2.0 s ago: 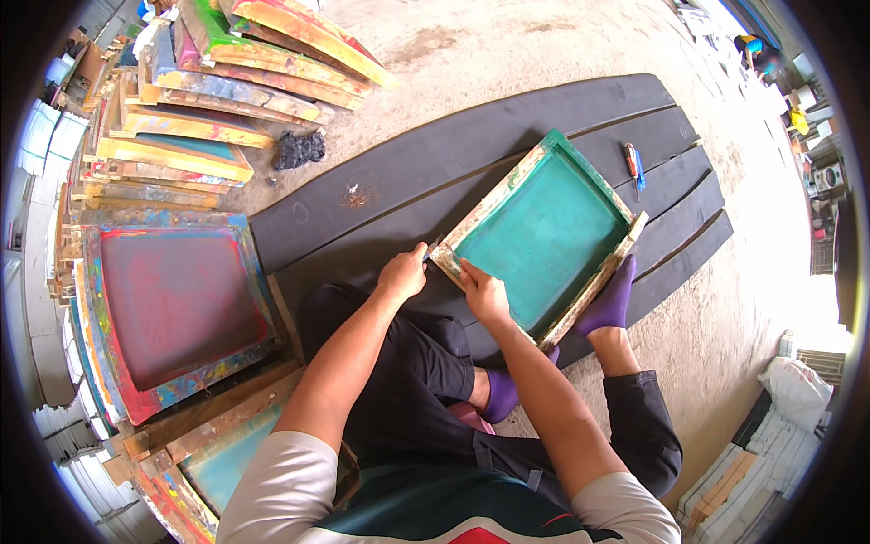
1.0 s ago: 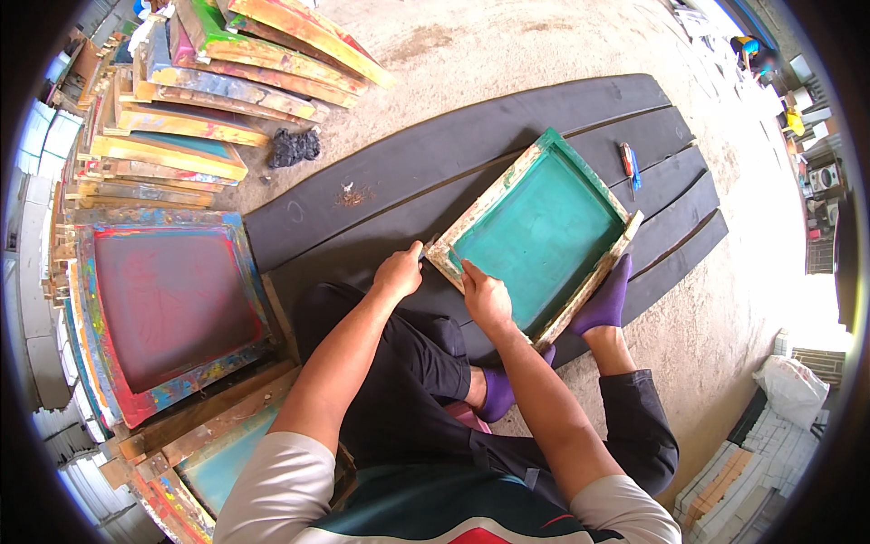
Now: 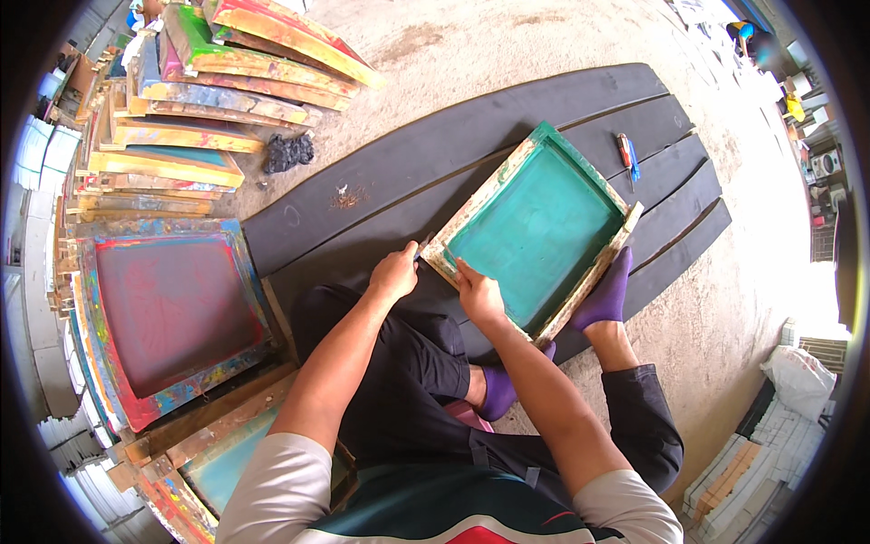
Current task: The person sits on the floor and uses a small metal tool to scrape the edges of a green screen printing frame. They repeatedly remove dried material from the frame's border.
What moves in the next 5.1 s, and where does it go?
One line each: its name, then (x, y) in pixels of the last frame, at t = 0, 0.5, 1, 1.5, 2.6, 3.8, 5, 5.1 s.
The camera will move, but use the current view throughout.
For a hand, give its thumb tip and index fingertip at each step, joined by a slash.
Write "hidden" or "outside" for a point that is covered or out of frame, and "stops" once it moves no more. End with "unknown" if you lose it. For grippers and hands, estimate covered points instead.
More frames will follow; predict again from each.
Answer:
small metal screwdriver: (455, 261) (457, 266) (456, 250) (455, 250) (452, 247) (464, 259) (463, 241) (462, 241)
right hand: (458, 274)/(460, 266) (466, 266)/(459, 265) (463, 264)/(462, 253) (459, 268)/(460, 252) (459, 267)/(460, 251) (461, 262)/(459, 254) (469, 256)/(469, 243) (468, 258)/(468, 243)

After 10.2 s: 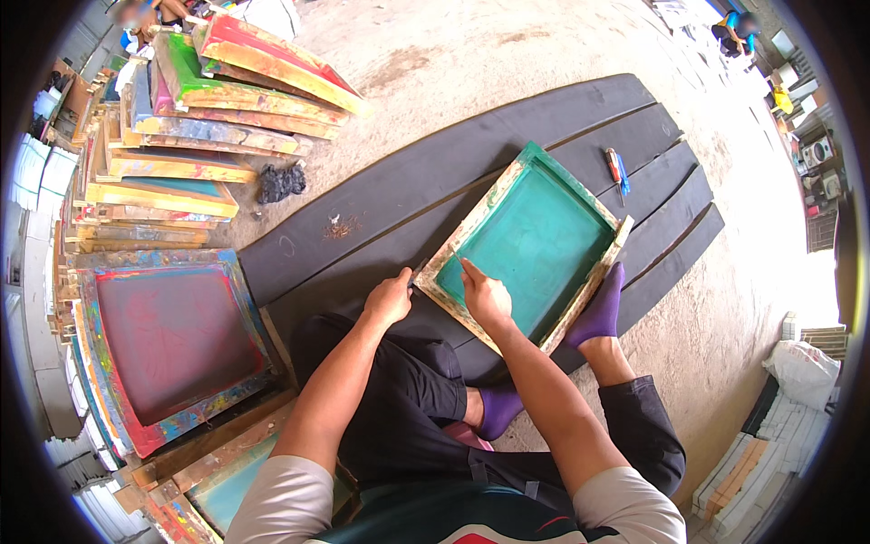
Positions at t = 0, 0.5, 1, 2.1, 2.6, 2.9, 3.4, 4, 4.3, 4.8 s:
small metal screwdriver: (461, 261) (469, 267) (457, 260) (467, 250) (465, 250) (464, 251) (469, 249) (465, 250) (483, 253) (473, 242)
right hand: (465, 275)/(465, 261) (465, 272)/(465, 262) (463, 276)/(463, 264) (473, 269)/(472, 253) (473, 266)/(473, 253) (473, 269)/(472, 257) (474, 263)/(473, 250) (474, 253)/(466, 249) (481, 254)/(479, 245) (478, 255)/(477, 246)

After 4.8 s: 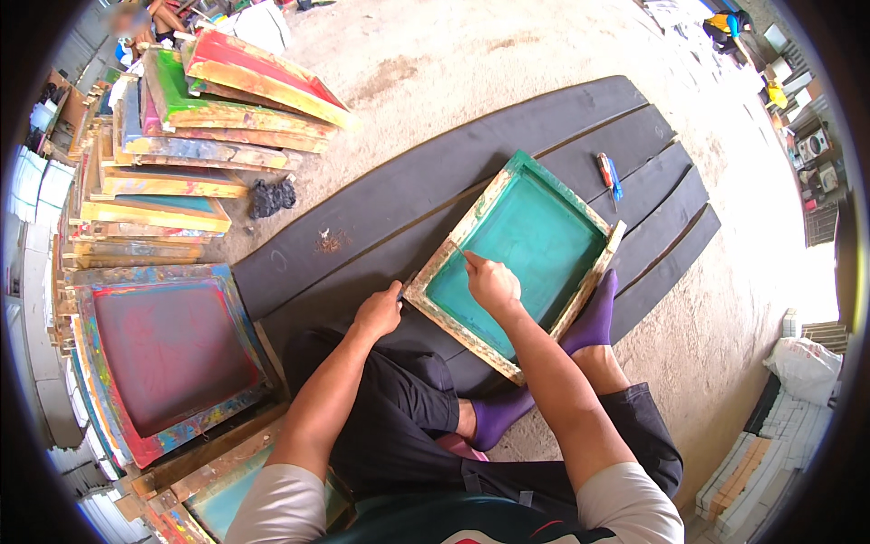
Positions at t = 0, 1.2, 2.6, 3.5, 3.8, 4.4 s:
small metal screwdriver: (464, 253) (464, 260) (480, 257) (483, 258) (474, 243) (470, 243)

